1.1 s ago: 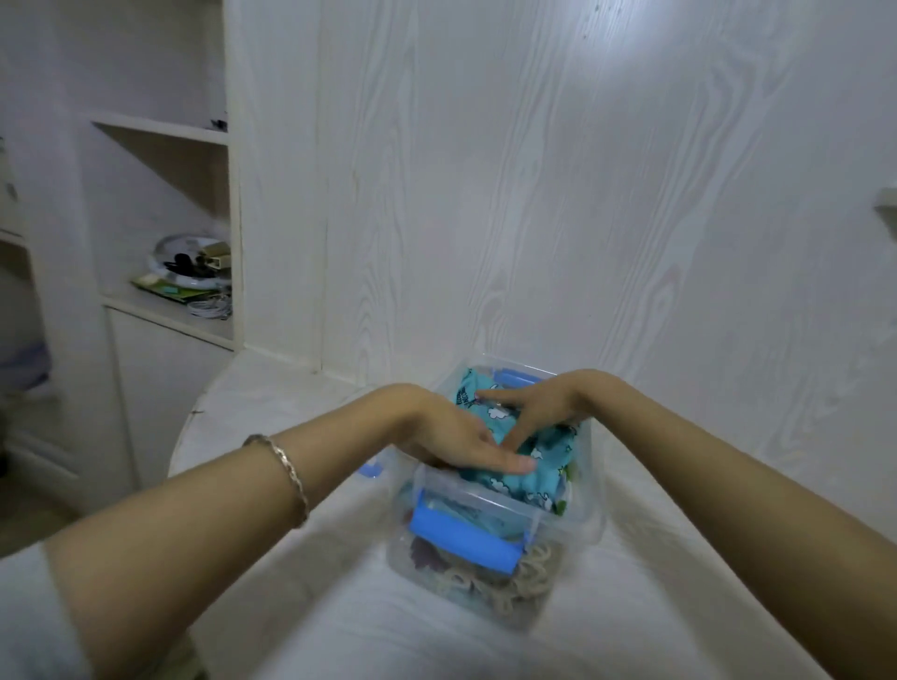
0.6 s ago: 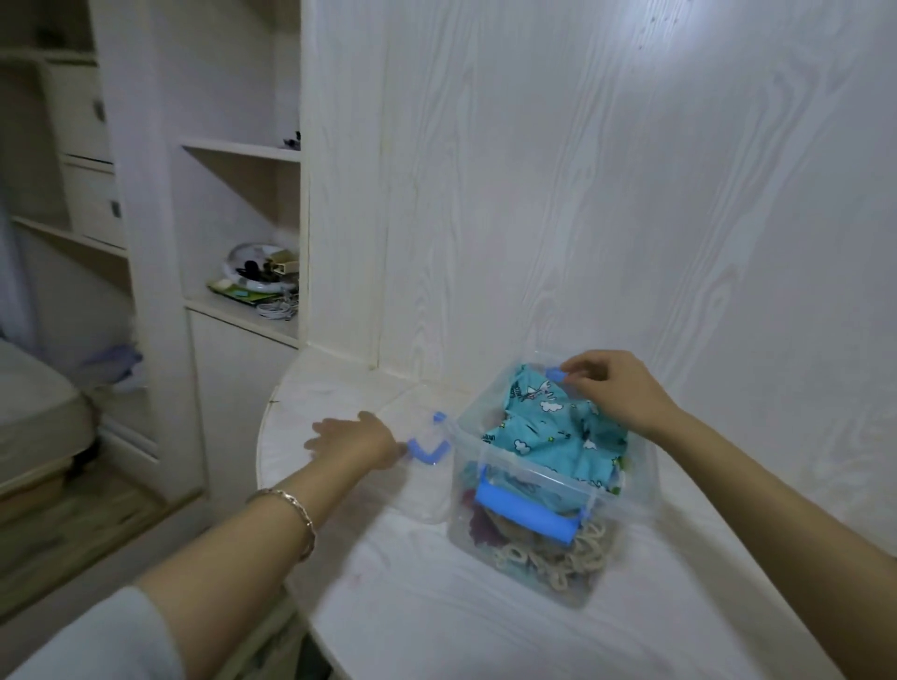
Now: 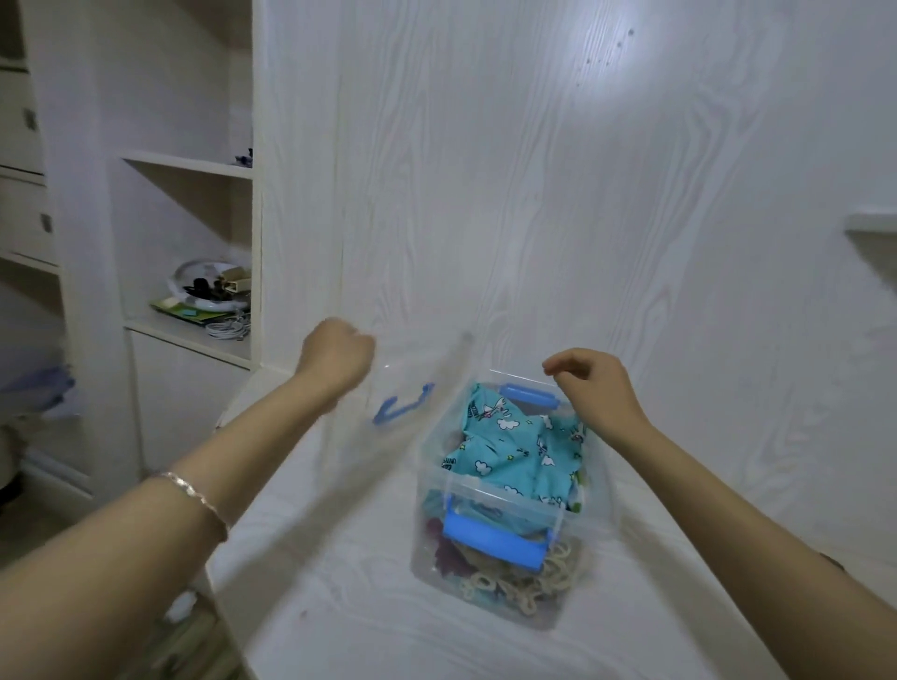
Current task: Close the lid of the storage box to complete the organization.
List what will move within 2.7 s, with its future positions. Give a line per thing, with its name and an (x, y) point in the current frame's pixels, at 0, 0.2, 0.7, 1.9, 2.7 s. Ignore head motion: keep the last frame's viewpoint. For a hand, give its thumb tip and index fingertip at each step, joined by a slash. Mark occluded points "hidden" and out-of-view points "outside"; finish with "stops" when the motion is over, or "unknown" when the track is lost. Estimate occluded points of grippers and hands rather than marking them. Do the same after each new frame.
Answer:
clear plastic lid with blue handle: (395, 409) (413, 436) (511, 423) (650, 490) (683, 515)
clear storage box with blue latches, filled with clothes: (510, 502) (510, 502) (510, 502) (668, 607) (704, 649)
left hand: (364, 342)/(361, 352) (479, 380)/(505, 347) (650, 496)/(626, 463) (561, 483)/(518, 416) (542, 475)/(546, 438)
right hand: (564, 376)/(542, 368) (595, 371)/(579, 352) (590, 387)/(592, 371) (827, 541)/(843, 558) outside

